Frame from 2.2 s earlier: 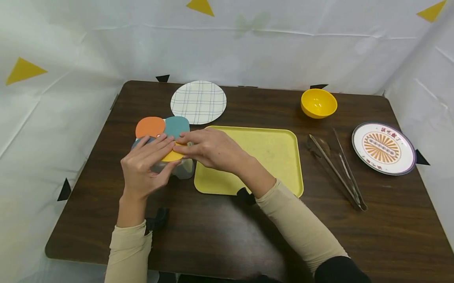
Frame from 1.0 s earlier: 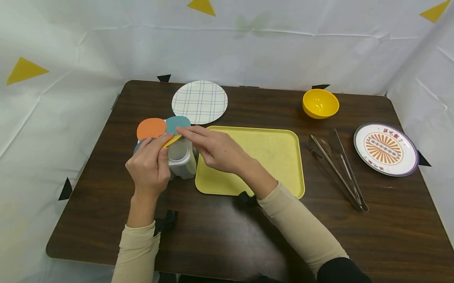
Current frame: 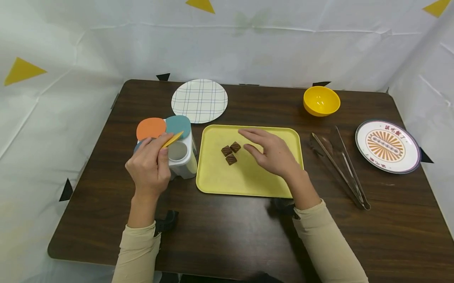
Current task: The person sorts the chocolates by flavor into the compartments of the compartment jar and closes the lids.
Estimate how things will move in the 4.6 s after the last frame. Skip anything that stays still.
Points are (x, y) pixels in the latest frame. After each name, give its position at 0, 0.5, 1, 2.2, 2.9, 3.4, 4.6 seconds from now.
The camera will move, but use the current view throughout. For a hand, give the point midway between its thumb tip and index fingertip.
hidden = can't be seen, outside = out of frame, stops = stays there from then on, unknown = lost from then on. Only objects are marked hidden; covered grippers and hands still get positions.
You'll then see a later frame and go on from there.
metal tongs: (345, 167) (345, 167) (345, 167) (338, 154) (274, 153) (266, 154) (268, 149)
square brown chocolate: (236, 147) (236, 147) (236, 147) (236, 147) (236, 147) (236, 147) (238, 138)
right hand: (244, 139) (315, 138) (337, 154) (331, 148) (270, 151) (260, 152) (263, 147)

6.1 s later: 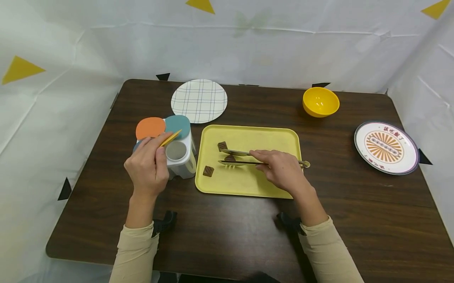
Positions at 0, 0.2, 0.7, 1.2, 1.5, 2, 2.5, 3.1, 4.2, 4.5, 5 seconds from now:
metal tongs: (258, 159) (258, 159) (259, 152) (246, 148) (233, 146) (218, 147) (216, 147) (223, 147) (238, 167) stops
square brown chocolate: (230, 159) (230, 159) (228, 149) (207, 145) (190, 146) (178, 148) (177, 149) hidden hidden hidden hidden
right hand: (253, 159) (254, 159) (255, 153) (242, 149) (229, 148) (216, 148) (215, 149) (222, 149) (235, 167) stops

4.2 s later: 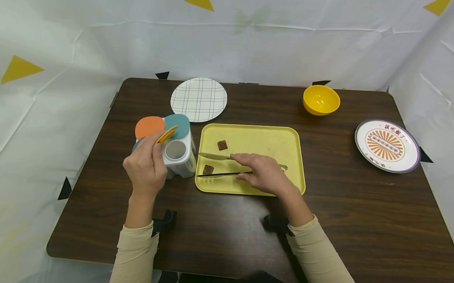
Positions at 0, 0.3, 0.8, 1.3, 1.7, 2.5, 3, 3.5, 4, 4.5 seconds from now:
metal tongs: (238, 166) (238, 167) (237, 167) (237, 166) (243, 161) (250, 146) (228, 146) (218, 147) (217, 147) (225, 145)
square brown chocolate: (208, 169) (208, 169) (208, 168) (209, 167) (212, 159) (209, 143) (186, 147) (177, 149) hidden hidden
right hand: (235, 166) (234, 166) (234, 166) (234, 165) (239, 161) (246, 149) (226, 149) (216, 149) (216, 149) (224, 147)

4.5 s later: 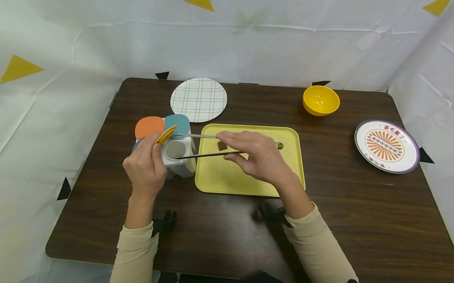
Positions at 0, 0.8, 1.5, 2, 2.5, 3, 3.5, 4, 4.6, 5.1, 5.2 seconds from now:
metal tongs: (225, 145) (247, 146) (245, 149) (245, 148) (246, 143) (241, 139) (218, 148) (212, 150) (218, 152) (248, 148) (255, 147)
square brown chocolate: (221, 145) (221, 145) (221, 145) (222, 145) (219, 139) (205, 133) (182, 148) hidden hidden hidden hidden
right hand: (224, 148) (241, 145) (241, 148) (240, 148) (241, 143) (236, 141) (217, 151) (212, 152) (217, 154) (245, 148) (253, 147)

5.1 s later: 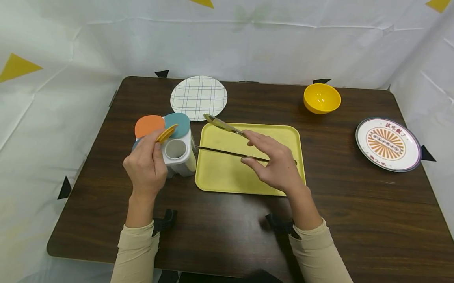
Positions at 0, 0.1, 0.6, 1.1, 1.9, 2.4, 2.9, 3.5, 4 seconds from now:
yellow jar lid: (167, 133) (167, 134) (168, 134) (169, 136) (170, 137) (170, 138) (173, 143) (176, 148) (178, 149)
metal tongs: (248, 147) (255, 145) (302, 146) (334, 158) (342, 165) (343, 164) (344, 168) stops
left hand: (166, 137) (166, 137) (168, 138) (169, 139) (169, 140) (170, 141) (175, 145) (180, 149) (174, 146)
right hand: (245, 147) (254, 145) (298, 142) (328, 151) (337, 156) (338, 154) (334, 138) (230, 151) (193, 161)

